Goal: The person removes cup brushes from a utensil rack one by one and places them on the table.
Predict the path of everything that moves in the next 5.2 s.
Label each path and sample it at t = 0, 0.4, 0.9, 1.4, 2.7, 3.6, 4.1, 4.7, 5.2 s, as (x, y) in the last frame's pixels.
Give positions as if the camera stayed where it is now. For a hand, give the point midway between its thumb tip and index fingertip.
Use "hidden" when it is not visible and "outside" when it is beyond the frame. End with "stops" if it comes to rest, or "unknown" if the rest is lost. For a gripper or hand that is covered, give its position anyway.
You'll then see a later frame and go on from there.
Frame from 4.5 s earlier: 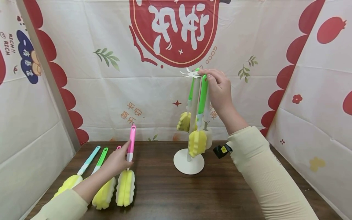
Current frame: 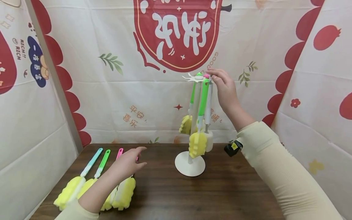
white rotating utensil rack: (194, 125) (194, 125) (194, 125) (197, 128) (201, 128) (206, 128) (205, 129) stops
left hand: (152, 157) (167, 152) (180, 155) (188, 149) (191, 142) (190, 142) stops
right hand: (215, 73) (214, 73) (216, 75) (214, 76) (218, 77) (223, 77) (221, 77) stops

